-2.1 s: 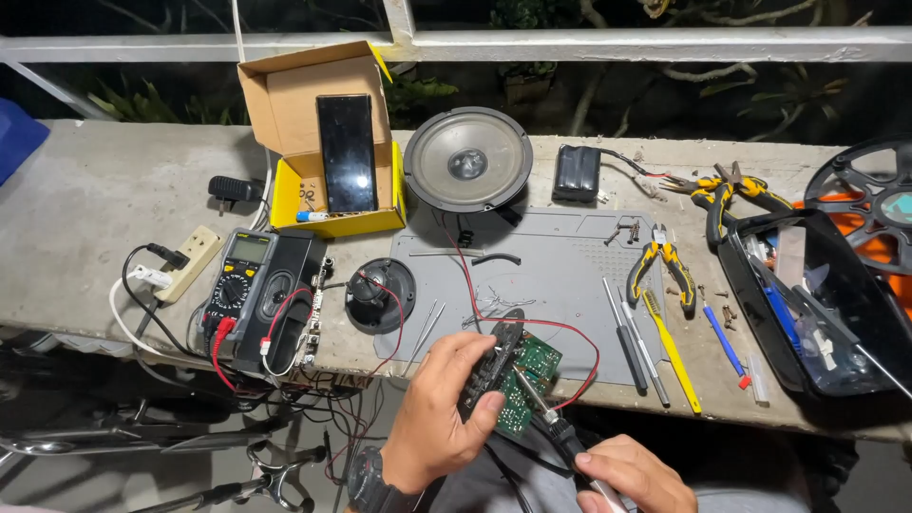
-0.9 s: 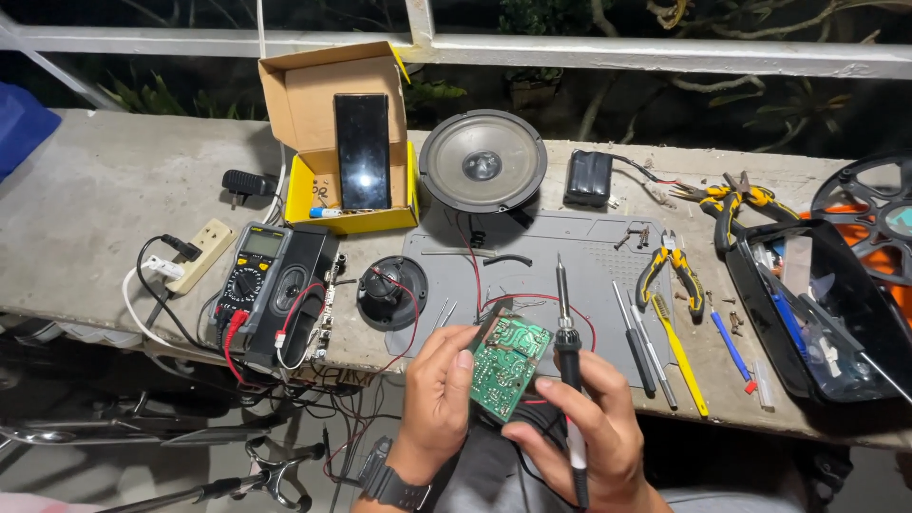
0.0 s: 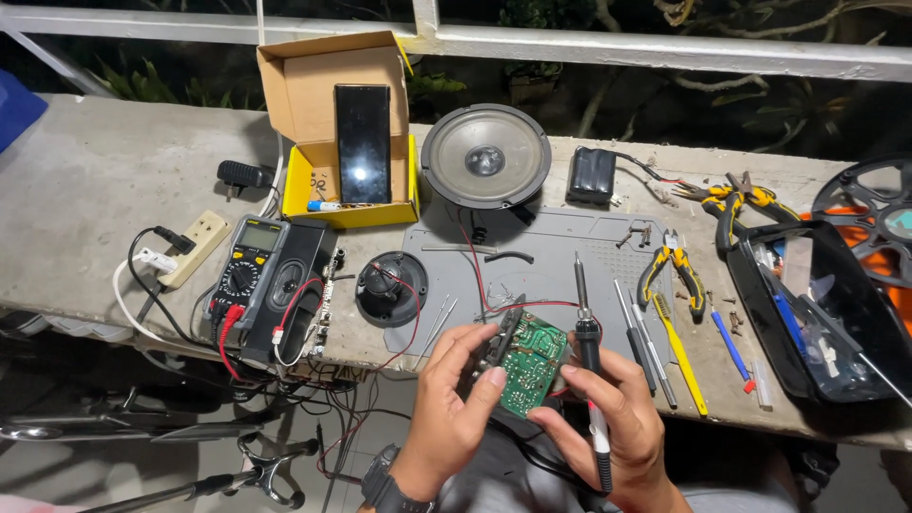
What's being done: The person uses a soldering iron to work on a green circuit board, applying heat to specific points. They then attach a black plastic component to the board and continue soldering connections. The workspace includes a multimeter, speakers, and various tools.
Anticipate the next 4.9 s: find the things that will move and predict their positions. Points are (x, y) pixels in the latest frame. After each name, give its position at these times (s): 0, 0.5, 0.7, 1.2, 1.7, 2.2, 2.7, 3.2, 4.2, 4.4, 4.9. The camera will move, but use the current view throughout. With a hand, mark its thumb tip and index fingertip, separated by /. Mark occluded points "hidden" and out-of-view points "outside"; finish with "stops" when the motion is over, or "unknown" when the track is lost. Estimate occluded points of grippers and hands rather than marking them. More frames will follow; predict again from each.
soldering iron: (589, 349) (603, 385) (588, 406) (465, 418) (349, 380) (439, 339) (450, 372) (444, 362) (451, 379) (462, 368) (448, 375)
green circuit board with black oval panel: (524, 363) (531, 369) (529, 374) (523, 371) (523, 371) (521, 369) (538, 405) (577, 442) (570, 470) (567, 474) (563, 473)
left hand: (499, 370)/(498, 329) (540, 405)/(512, 339) (502, 429)/(501, 393) (510, 499)/(517, 485) (433, 384)/(438, 365) (472, 367)/(479, 350) (487, 392)/(496, 379) (505, 422)/(506, 409) (507, 428)/(490, 446) (514, 446)/(501, 426) (507, 422)/(498, 418)
right hand: (537, 410)/(569, 370) (583, 458)/(582, 417) (579, 481)/(611, 441) (499, 509)/(486, 468) (526, 430)/(560, 378) (518, 420)/(562, 321) (545, 459)/(584, 328) (594, 492)/(602, 324) outside/(590, 365) outside/(590, 370) outside/(584, 373)

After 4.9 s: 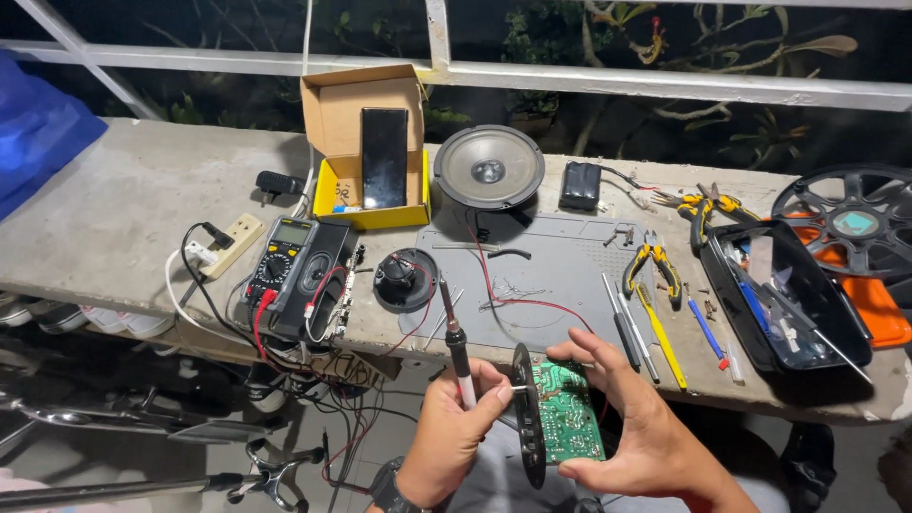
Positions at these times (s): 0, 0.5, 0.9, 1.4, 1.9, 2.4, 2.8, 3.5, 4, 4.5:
soldering iron: (457, 345) (463, 315) (475, 310) (483, 305) (487, 318) (465, 349) (464, 343) (469, 303) (465, 286) (447, 285)
green circuit board with black oval panel: (556, 413) (545, 356) (547, 340) (544, 339) (544, 341) (528, 354) (526, 352) (531, 350) (528, 349) (504, 343)
metal tweezers: (440, 319) (440, 319) (440, 319) (440, 319) (440, 319) (440, 319) (434, 315) (589, 327) (587, 353) (531, 339)
left hand: (509, 386)/(501, 383) (501, 343)/(502, 341) (519, 349)/(514, 330) (526, 349)/(518, 327) (529, 358)/(517, 334) (513, 382)/(501, 353) (515, 380)/(502, 352) (510, 358)/(499, 336) (497, 344)/(494, 325) (472, 335)/(483, 324)
right hand: (560, 468)/(573, 331) (534, 402)/(559, 305) (534, 385)/(560, 293) (598, 364)/(619, 313) (601, 332)/(592, 322) (464, 297)/(447, 301) (458, 289)/(455, 297) (598, 354)/(586, 327) (567, 350)/(574, 344) (537, 346)/(532, 332)

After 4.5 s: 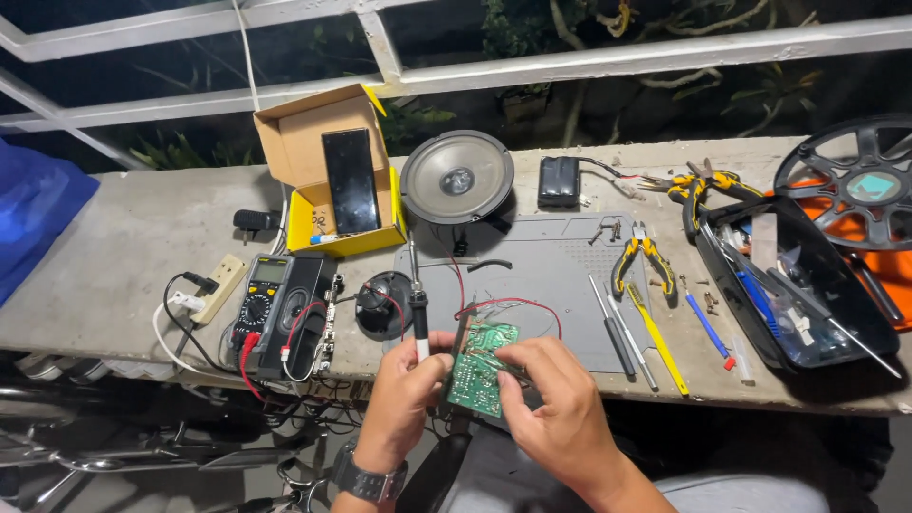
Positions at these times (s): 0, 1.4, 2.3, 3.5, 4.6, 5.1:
soldering iron: (419, 309) (437, 316) (437, 318) (446, 319) (448, 317) (340, 316)
metal tweezers: (502, 365) (479, 359) (484, 359) (480, 355) (479, 350) (491, 350)
left hand: (449, 359)/(462, 344) (456, 359)/(465, 339) (455, 356)/(465, 341) (464, 357)/(470, 342) (463, 352)/(466, 343) (310, 367)/(310, 339)
right hand: (507, 372)/(499, 358) (500, 367)/(488, 357) (494, 370)/(483, 353) (497, 368)/(488, 354) (498, 361)/(490, 352) (503, 354)/(495, 348)

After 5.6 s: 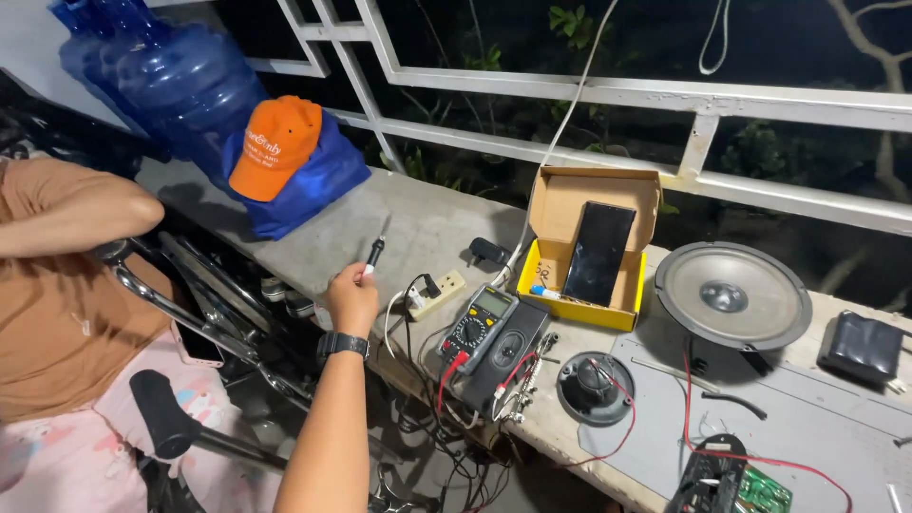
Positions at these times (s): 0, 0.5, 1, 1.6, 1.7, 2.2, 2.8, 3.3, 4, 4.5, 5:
soldering iron: (375, 254) (388, 263) (403, 269) stops
green circuit board with black oval panel: outside (730, 510) outside outside outside outside outside outside outside outside outside
left hand: (362, 277)/(366, 263) (372, 272)/(364, 271) (707, 510)/(711, 495) outside outside outside (729, 508)/(751, 498) (732, 508)/outside outside outside outside

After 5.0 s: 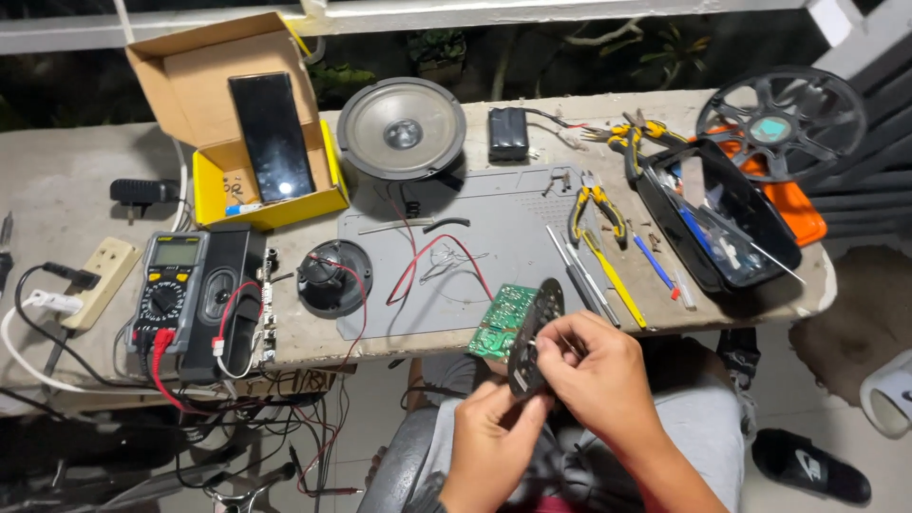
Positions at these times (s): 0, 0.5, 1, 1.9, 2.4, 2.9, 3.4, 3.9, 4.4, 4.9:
green circuit board with black oval panel: (519, 332) (527, 327) (537, 326) (535, 333) stops
left hand: (542, 401)/(536, 413) (507, 348)/(517, 307) (513, 342)/(527, 323) (518, 341)/(527, 327) (514, 336)/(524, 327) (507, 333)/(514, 328) (514, 332)/(517, 323) (525, 339)/(528, 329) (516, 332)/(520, 332) (515, 332)/(516, 333)
right hand: (547, 346)/(540, 351) (551, 349)/(549, 352) (560, 350)/(559, 348) (550, 346)/(548, 352) (544, 348)/(542, 354) (542, 343)/(544, 349) stops

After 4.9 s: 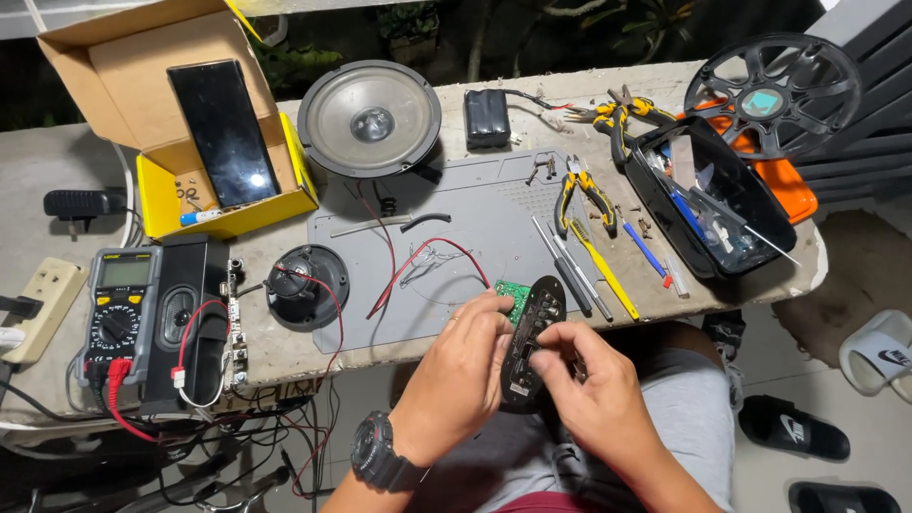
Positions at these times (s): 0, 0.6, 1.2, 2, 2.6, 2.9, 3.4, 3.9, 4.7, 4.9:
left hand: (505, 338)/(506, 338) (507, 346)/(516, 337) (505, 348)/(517, 340) (486, 347)/(505, 315) (500, 366)/(508, 360) (499, 361)/(505, 361) (506, 359)/(514, 326) (510, 354)/(520, 346) stops
right hand: (541, 357)/(542, 346) (550, 358)/(542, 364) (547, 357)/(541, 366) (550, 361)/(543, 361) (545, 367)/(543, 378) (539, 367)/(544, 378) (543, 370)/(540, 367) (543, 375)/(538, 368) (538, 375)/(539, 376) (533, 378)/(553, 379)

